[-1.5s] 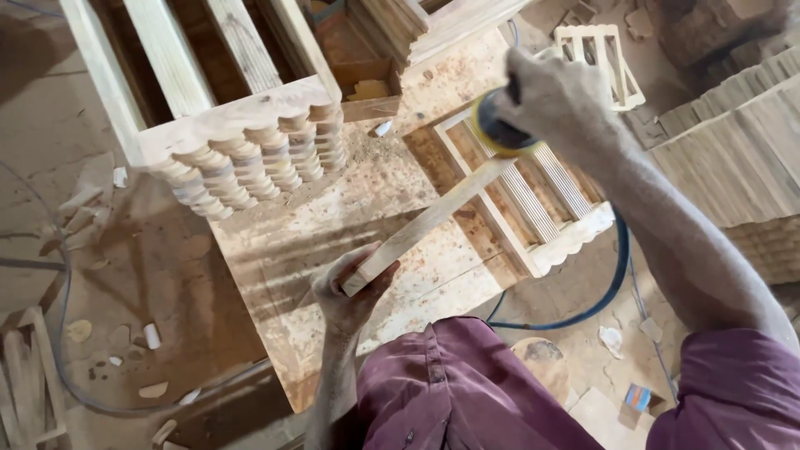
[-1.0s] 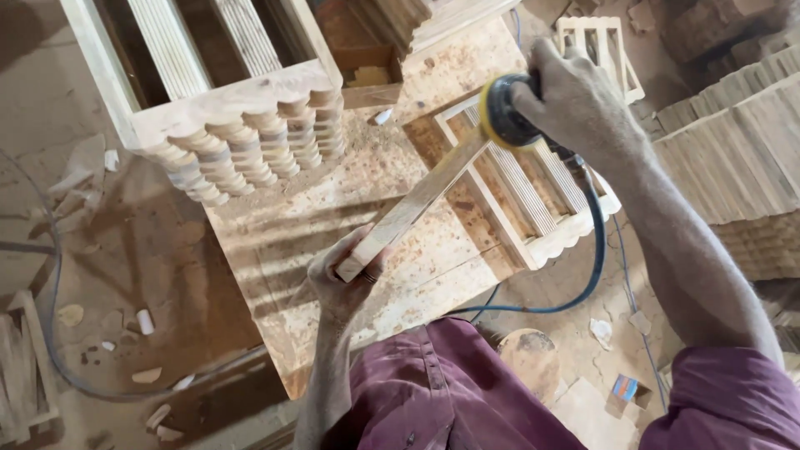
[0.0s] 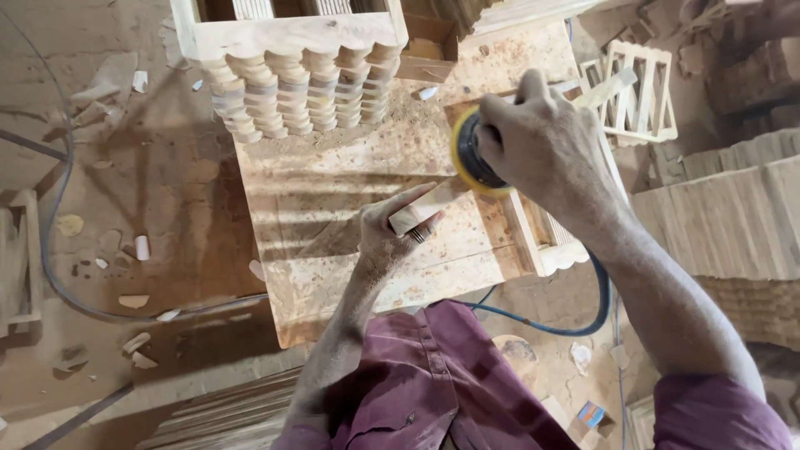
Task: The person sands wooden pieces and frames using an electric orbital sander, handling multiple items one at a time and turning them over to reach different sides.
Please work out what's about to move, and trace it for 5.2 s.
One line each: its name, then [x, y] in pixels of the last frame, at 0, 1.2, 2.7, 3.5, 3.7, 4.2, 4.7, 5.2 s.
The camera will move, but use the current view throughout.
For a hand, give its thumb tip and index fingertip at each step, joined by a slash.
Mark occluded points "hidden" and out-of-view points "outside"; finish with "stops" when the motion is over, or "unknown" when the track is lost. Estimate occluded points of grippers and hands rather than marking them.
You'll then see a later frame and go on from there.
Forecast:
black and yellow orbital sander: [480, 151] [454, 178] [629, 72] [565, 183] [702, 142] [701, 275] [641, 265] [624, 137]
slatted wooden frame: [506, 156] [533, 146] [499, 150] [524, 193] [551, 187] [542, 158] [532, 136] [441, 195]
left hand: [442, 214]/[430, 184] [455, 214]/[444, 191] [435, 208]/[420, 178] [489, 235]/[381, 181] [472, 231]/[378, 180] [694, 178]/[697, 114] [481, 66]/[475, 41] [291, 226]/[285, 222]
right hand: [485, 125]/[496, 113] [452, 151]/[470, 134] [629, 42]/[639, 29] [538, 171]/[535, 166] [699, 115]/[707, 102] [690, 282]/[764, 269] [634, 268]/[684, 245] [629, 128]/[638, 119]

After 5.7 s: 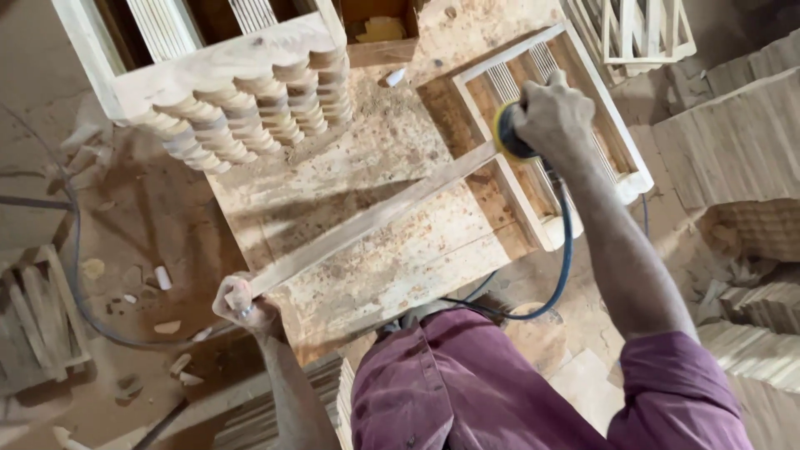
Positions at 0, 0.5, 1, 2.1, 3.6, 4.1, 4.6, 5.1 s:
black and yellow orbital sander: [514, 130] [365, 218] [562, 148] [510, 181] [466, 178] [555, 145] [299, 313] [490, 136]
slatted wooden frame: [379, 217] [405, 202] [406, 224] [390, 216] [404, 224] [410, 206] [416, 141] [387, 152]
left hand: [239, 284]/[228, 279] [249, 291]/[244, 281] [261, 292]/[261, 279] [256, 258]/[280, 250] [266, 257]/[278, 253] [276, 245]/[277, 239] [313, 263]/[326, 254] [309, 255]/[309, 253]
right hand: [518, 103]/[529, 96] [371, 207]/[377, 204] [567, 122]/[574, 115] [501, 174]/[517, 150] [438, 167]/[461, 155] [575, 139]/[575, 137] [294, 327]/[277, 327] [481, 158]/[528, 137]

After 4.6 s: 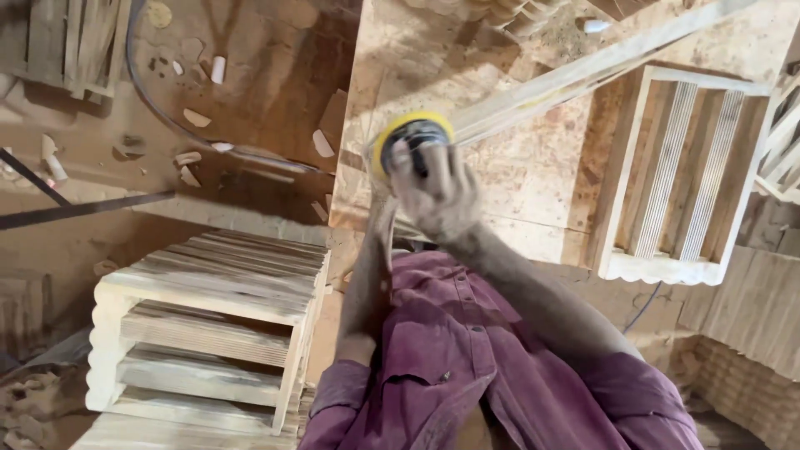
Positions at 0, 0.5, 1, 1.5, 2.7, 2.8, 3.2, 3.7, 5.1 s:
black and yellow orbital sander: [414, 146] [664, 97] [553, 82] [610, 56] [543, 72] [529, 86] [490, 126] [494, 126] [580, 97]
slatted wooden frame: [562, 82] [550, 66] [610, 39] [586, 49] [548, 60] [553, 58] [568, 73] [590, 62] [596, 82]
left hand: [393, 143]/[406, 144] [426, 115]/[415, 120] [509, 93]/[484, 75] [495, 103]/[467, 105] [497, 83]/[475, 83] [501, 76]/[486, 83] [513, 84]/[518, 74] [524, 84]/[522, 68] [502, 135]/[493, 117]
right hand: [393, 160]/[395, 142] [640, 114]/[698, 117] [537, 84]/[577, 77] [602, 56]/[640, 51] [543, 79]/[586, 56] [528, 86]/[564, 72] [475, 127]/[501, 127] [469, 139]/[500, 118] [584, 90]/[585, 78]

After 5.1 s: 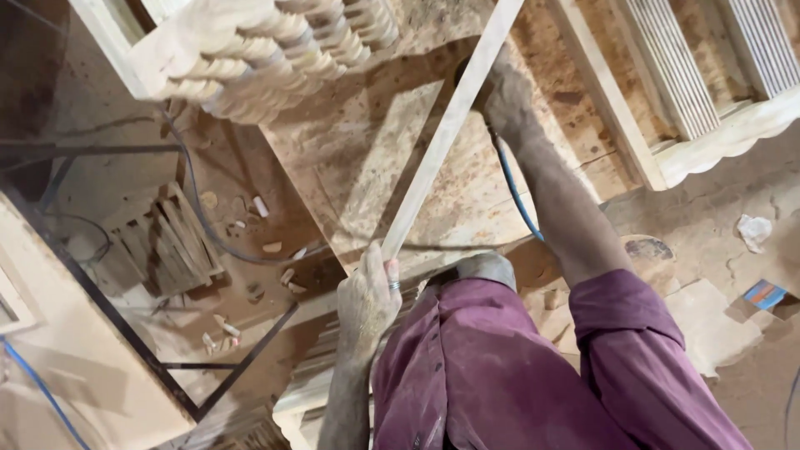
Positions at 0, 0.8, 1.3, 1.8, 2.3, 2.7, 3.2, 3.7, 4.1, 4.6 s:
black and yellow orbital sander: [476, 85] [413, 194] [406, 237] [484, 87] [456, 120] [466, 103] [455, 116] [459, 137] [407, 192] [409, 206]
slatted wooden frame: [455, 119] [412, 144] [429, 151] [419, 144] [428, 120] [447, 119] [423, 118] [418, 147] [400, 154] [420, 126]
left hand: [392, 260]/[376, 242] [379, 229]/[360, 218] [373, 227]/[359, 224] [357, 254]/[343, 244] [367, 266]/[351, 249] [373, 250]/[356, 237] [350, 222]/[334, 208] [359, 235]/[340, 222] [357, 212]/[337, 206] [354, 190]/[338, 192]
right hand: [474, 77]/[467, 60] [398, 207]/[419, 184] [408, 243]/[412, 228] [484, 109]/[511, 80] [441, 128]/[457, 109] [457, 114]/[462, 93] [442, 118]/[465, 88] [472, 116]/[453, 117] [394, 193]/[409, 176] [406, 212]/[409, 197]

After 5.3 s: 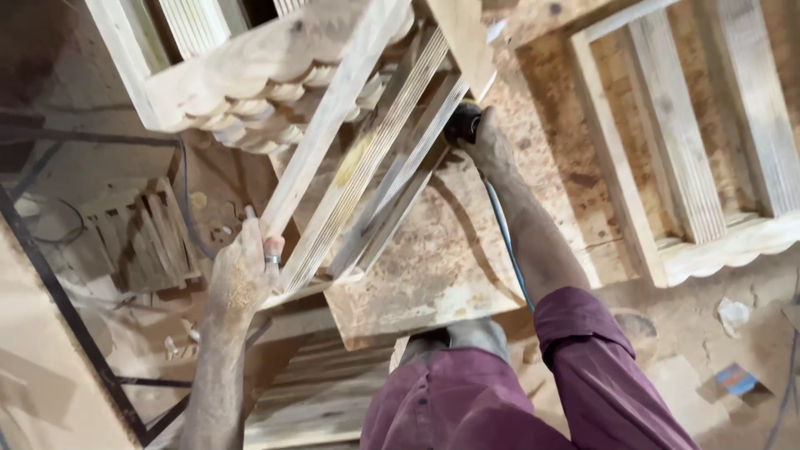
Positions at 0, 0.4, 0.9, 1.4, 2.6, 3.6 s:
black and yellow orbital sander: [464, 124] [456, 233] [457, 240] [476, 216] [422, 141] [416, 153]
slatted wooden frame: [369, 156] [376, 174] [288, 261] [146, 269] [360, 169] [372, 112]
left hand: [274, 234]/[261, 227] [367, 186]/[362, 161] [279, 272]/[281, 257] [96, 254]/[114, 261] [304, 263]/[284, 278] [344, 169]/[321, 186]
right hand: [460, 141]/[488, 110] [455, 237]/[461, 213] [452, 253]/[470, 220] [477, 238]/[490, 210] [408, 148]/[424, 129] [403, 162]/[419, 142]

